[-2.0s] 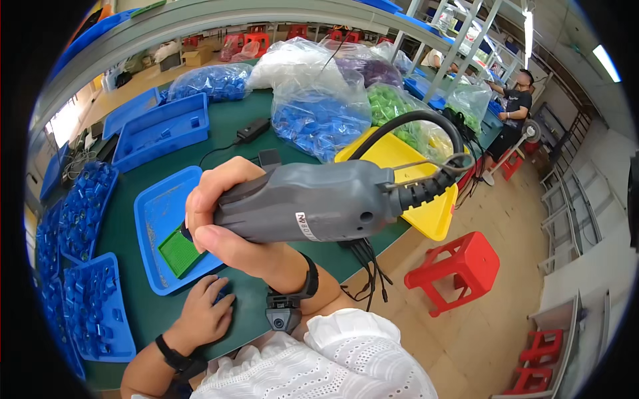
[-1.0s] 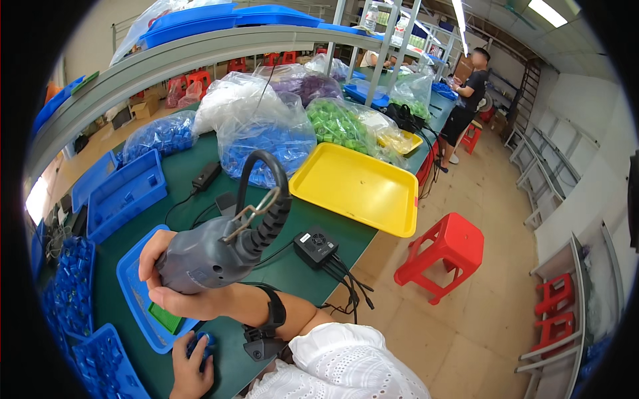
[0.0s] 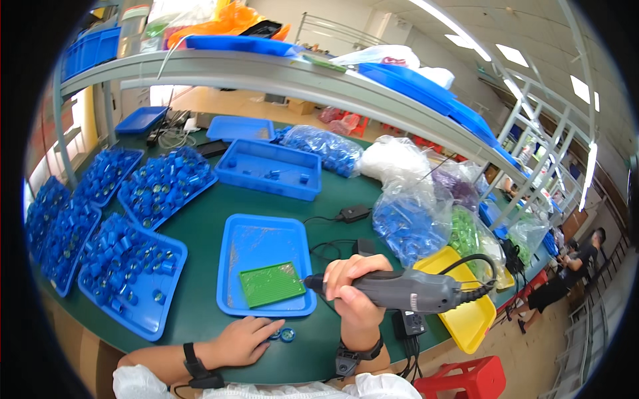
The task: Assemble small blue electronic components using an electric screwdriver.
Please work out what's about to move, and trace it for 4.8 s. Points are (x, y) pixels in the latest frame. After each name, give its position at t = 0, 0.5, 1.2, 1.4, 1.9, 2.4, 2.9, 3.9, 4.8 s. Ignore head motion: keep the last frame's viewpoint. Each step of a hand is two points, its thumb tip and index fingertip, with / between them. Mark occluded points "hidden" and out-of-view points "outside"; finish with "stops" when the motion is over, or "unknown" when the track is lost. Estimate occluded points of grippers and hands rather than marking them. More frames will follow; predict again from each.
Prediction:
gray electric screwdriver: (394, 290) (401, 289) (376, 270) (372, 270) (380, 271) (388, 272) (382, 266) (404, 282) (403, 294)
blue cap with circuit board: hidden (252, 340) (248, 334) (249, 334) (248, 335) (240, 334) (251, 335) (252, 334) (242, 338)
left hand: (268, 346)/(282, 323) (261, 348)/(254, 335) (251, 342)/(253, 328) (251, 343)/(254, 326) (251, 348)/(251, 328) (250, 344)/(249, 317) (254, 342)/(253, 324) (252, 343)/(250, 327) (252, 354)/(241, 333)
right hand: (343, 292)/(355, 271) (346, 286)/(359, 269) (325, 262)/(348, 228) (322, 262)/(342, 225) unknown

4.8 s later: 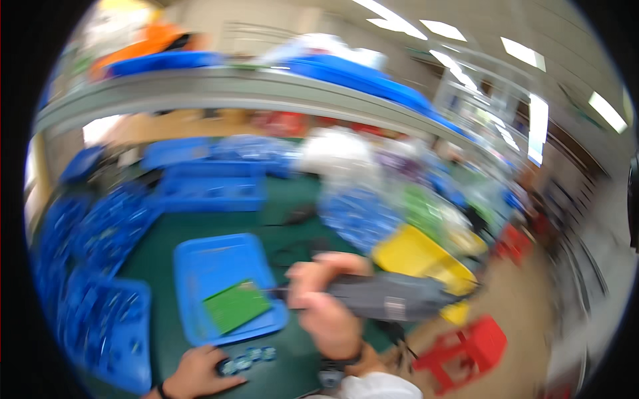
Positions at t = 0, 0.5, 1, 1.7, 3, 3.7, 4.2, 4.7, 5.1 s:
gray electric screwdriver: (371, 297) (350, 297) (344, 295) (349, 355) (347, 355) (313, 380) (330, 380) (324, 377) (332, 363)
blue cap with circuit board: (228, 368) (242, 365) (240, 365) (232, 367) (239, 364) (233, 364) (234, 367) (233, 367) (242, 366)
left hand: (243, 382)/(226, 362) (254, 377)/(236, 358) (257, 384)/(237, 362) (252, 389)/(234, 361) (255, 383)/(237, 355) (248, 385)/(231, 355) (249, 389)/(232, 360) (247, 388)/(229, 360) (252, 378)/(238, 359)
right hand: (308, 295)/(330, 255) (317, 291)/(333, 253) (326, 289)/(342, 252) (317, 362)/(341, 340) (351, 370)/(370, 344) outside outside outside (337, 374)/(362, 335)

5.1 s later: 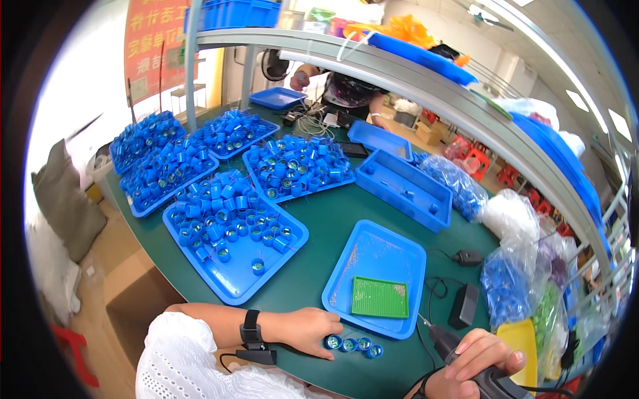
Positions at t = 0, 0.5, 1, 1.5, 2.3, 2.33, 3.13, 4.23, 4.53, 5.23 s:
gray electric screwdriver: (481, 373) (472, 364) (459, 358) (456, 354) (485, 358) (485, 352) (452, 293) (427, 280) (428, 277) (429, 263)
right hand: (464, 387)/(530, 351) (461, 378)/(518, 338) (463, 379)/(514, 341) (467, 373)/(518, 333) (472, 362)/(524, 321) (476, 355)/(519, 314) (435, 288)/(443, 269) (399, 279)/(405, 266) (400, 275)/(406, 263) (405, 263)/(410, 253)

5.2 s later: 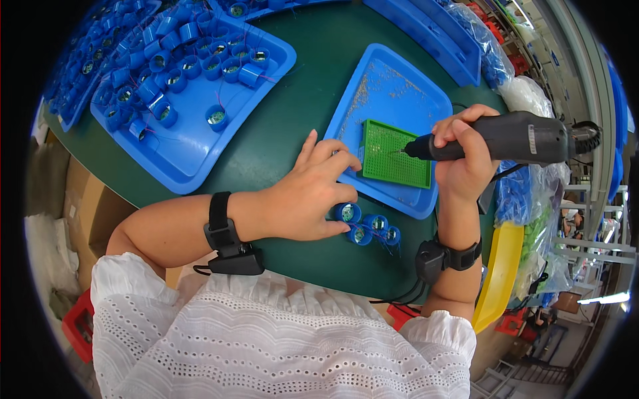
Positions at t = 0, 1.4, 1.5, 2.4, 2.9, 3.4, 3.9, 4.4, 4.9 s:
gray electric screwdriver: (494, 140) (467, 210) (467, 210) (513, 262) (504, 378) (506, 384) (509, 386) (529, 380) (547, 359)
blue cap with circuit board: (347, 212) (351, 211) (351, 210) (348, 206) (340, 200) (337, 200) (336, 200) (326, 192) (334, 200)
left hand: (338, 226)/(343, 205) (340, 221)/(345, 203) (340, 222)/(345, 204) (343, 219)/(343, 200) (336, 213)/(334, 194) (331, 211)/(330, 192) (331, 214)/(330, 194) (316, 198)/(321, 182) (328, 214)/(328, 193)
right hand: (458, 125)/(469, 112) (401, 202)/(418, 183) (400, 202)/(418, 183) (471, 257)/(500, 217) outside outside outside outside (532, 389)/(528, 386)

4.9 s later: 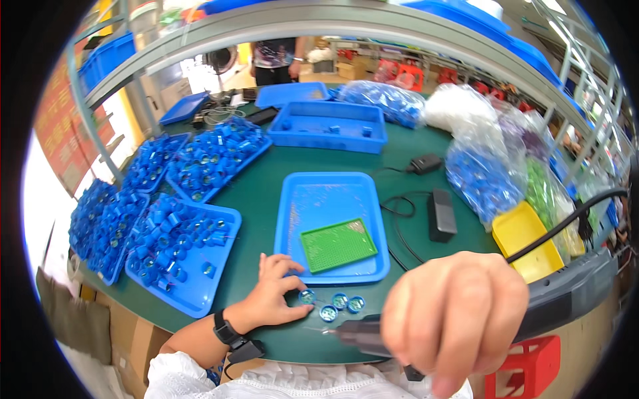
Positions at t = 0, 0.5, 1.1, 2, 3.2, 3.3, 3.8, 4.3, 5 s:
gray electric screwdriver: (489, 317) (476, 332) (445, 367) (374, 202) (356, 203) (354, 202) (354, 215) (333, 259) (347, 247)
left hand: (307, 309)/(299, 294) (313, 308)/(304, 292) (312, 310)/(305, 292) (314, 309)/(308, 293) (313, 310)/(310, 294) (314, 310)/(311, 295) stops
right hand: (496, 368)/(483, 368) (504, 389)/(498, 375) outside (348, 216)/(351, 195) (330, 216)/(330, 197) (327, 217)/(326, 199) (335, 219)/(333, 196) (317, 279)/(325, 251) (311, 281)/(313, 259)

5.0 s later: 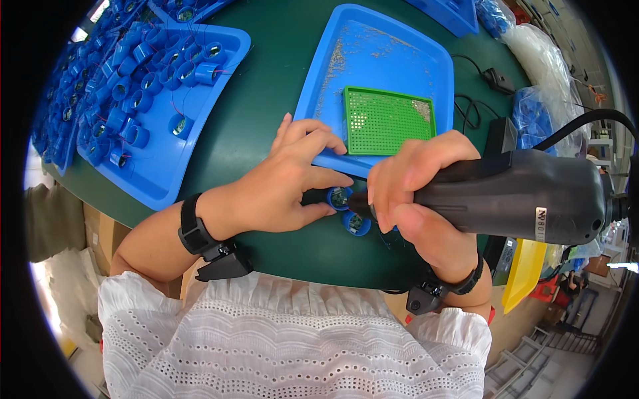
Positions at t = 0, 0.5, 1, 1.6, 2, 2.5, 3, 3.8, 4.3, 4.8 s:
gray electric screwdriver: (489, 195) (485, 200) (472, 199) (482, 190) (558, 203) (513, 130) (502, 123) (490, 110) (502, 111) (505, 215)
blue cap with circuit board: (339, 198) (340, 197) (337, 196) (340, 192) (286, 176) (250, 162) stops
blue cap with circuit board: (356, 221) (356, 221) (356, 221) (356, 221) (356, 221) (356, 221) (344, 205) (343, 201) (345, 198) (345, 193)
left hand: (322, 209)/(342, 187) (323, 209)/(344, 187) (323, 210)/(344, 186) (329, 206)/(334, 183) (277, 190)/(277, 169) (347, 245)/(342, 208) (342, 220)/(343, 193) (340, 216)/(342, 187) (339, 216)/(341, 185) (338, 209)/(342, 180)
right hand: (390, 215)/(409, 174) (385, 219)/(409, 179) (362, 209)/(380, 188) (416, 202)/(422, 156) (556, 201)/(570, 158) (451, 111)/(465, 84) (442, 109)/(450, 78) (411, 103)/(422, 74) (436, 97)/(445, 69) (450, 216)/(465, 167)

